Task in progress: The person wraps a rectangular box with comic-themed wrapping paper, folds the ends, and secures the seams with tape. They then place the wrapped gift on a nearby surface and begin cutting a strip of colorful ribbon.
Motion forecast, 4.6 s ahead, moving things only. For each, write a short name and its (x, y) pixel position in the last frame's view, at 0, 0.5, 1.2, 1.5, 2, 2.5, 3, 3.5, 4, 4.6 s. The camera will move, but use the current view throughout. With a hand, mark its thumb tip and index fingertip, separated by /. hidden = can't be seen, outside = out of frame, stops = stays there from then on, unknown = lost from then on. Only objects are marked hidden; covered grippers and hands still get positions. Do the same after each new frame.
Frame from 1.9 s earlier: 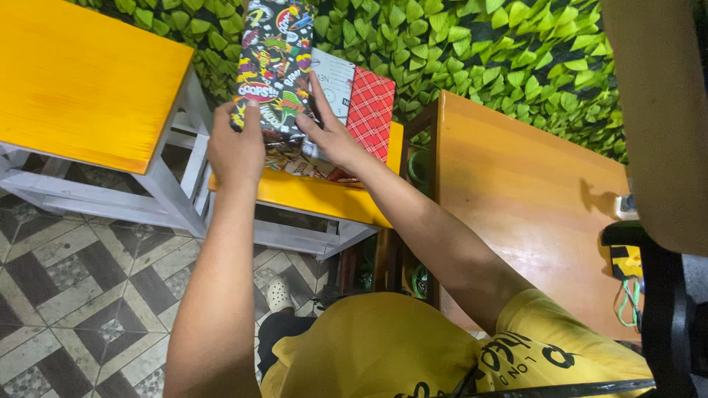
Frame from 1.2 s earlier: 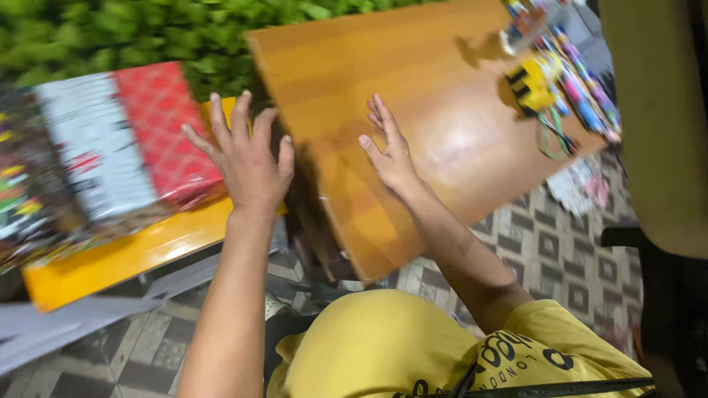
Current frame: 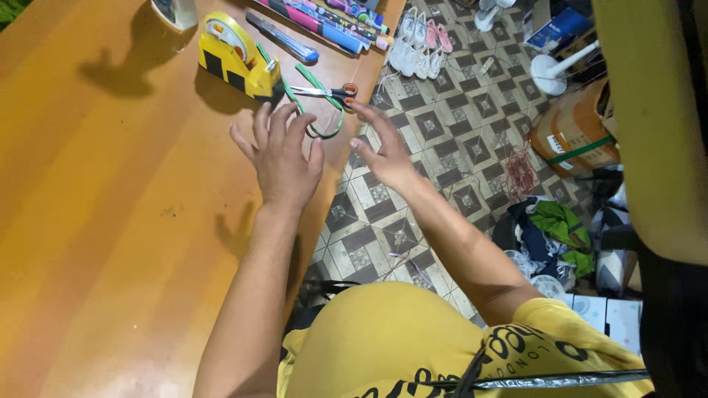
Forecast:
wrapping paper roll with colorful circles: (352, 9) (352, 9) (352, 9) (352, 9) outside outside outside (42, 174) (48, 197) (83, 145)
left hand: (315, 141)/(309, 120) (323, 129)/(321, 104) (295, 64)/(290, 43) (257, 62)/(250, 47) (271, 67)/(266, 57) (279, 69)/(275, 57) outside (47, 160)/(53, 159) (114, 189)/(105, 172) (139, 214)/(124, 216)
right hand: (351, 143)/(353, 104) (348, 138)/(349, 100) (327, 41)/(319, 11) (309, 38)/(304, 17) (321, 57)/(317, 20) (323, 49)/(328, 30) (301, 70)/(286, 51) (228, 117)/(212, 93) (205, 122)/(186, 105) (198, 115)/(167, 89)

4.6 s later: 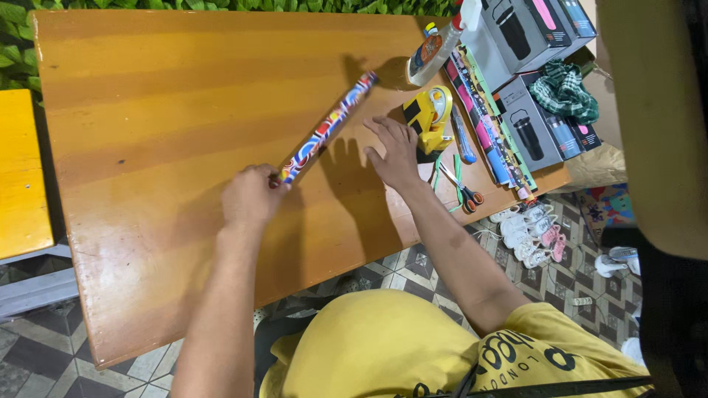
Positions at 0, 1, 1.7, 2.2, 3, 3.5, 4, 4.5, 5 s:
wrapping paper roll with colorful circles: (326, 128) (363, 95) (368, 139) (353, 139) (332, 148) (331, 155) (326, 167) (328, 158) (341, 176)
blue utility knife: (460, 134) (494, 127) (403, 166) (390, 172) (362, 177) (363, 169) (369, 162) (365, 173) (370, 182)
left hand: (286, 186)/(275, 181) (341, 168)/(326, 154) (346, 180)/(341, 170) (333, 178)/(325, 164) (313, 191)/(307, 171) (314, 196)/(307, 175) (302, 206)/(300, 182) (310, 195)/(300, 184) (325, 187)/(316, 183)
right hand: (369, 152)/(368, 125) (471, 161)/(482, 143) (405, 178)/(399, 176) (392, 189)/(395, 171) (366, 193)/(364, 171) (368, 184)/(367, 164) (374, 176)/(372, 157) (373, 185)/(370, 167) (379, 191)/(376, 174)

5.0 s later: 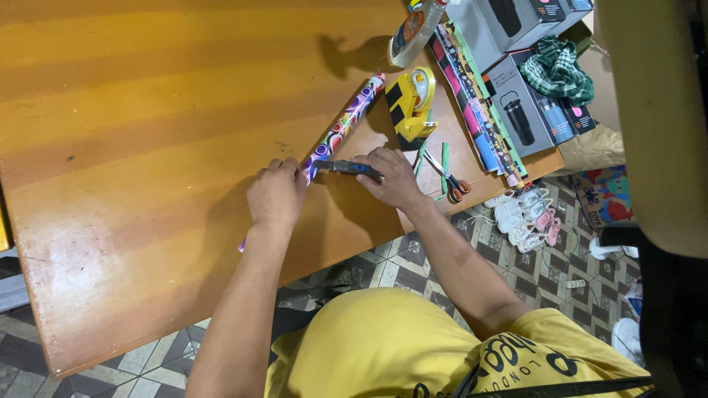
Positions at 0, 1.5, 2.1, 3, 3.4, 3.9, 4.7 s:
blue utility knife: (347, 168) (347, 167) (347, 179) (341, 187) (342, 184) (350, 174) (363, 154)
left hand: (304, 175)/(294, 171) (304, 176)/(301, 164) (309, 180)/(301, 164) (325, 186)/(314, 162) (325, 187)/(315, 164) (325, 186)/(316, 164) (330, 189)/(307, 162)
right hand: (360, 178)/(356, 160) (357, 179)/(353, 160) (351, 191)/(352, 172) (341, 203)/(345, 178) (342, 198)/(347, 176) (357, 185)/(356, 166) (370, 169)/(370, 148)

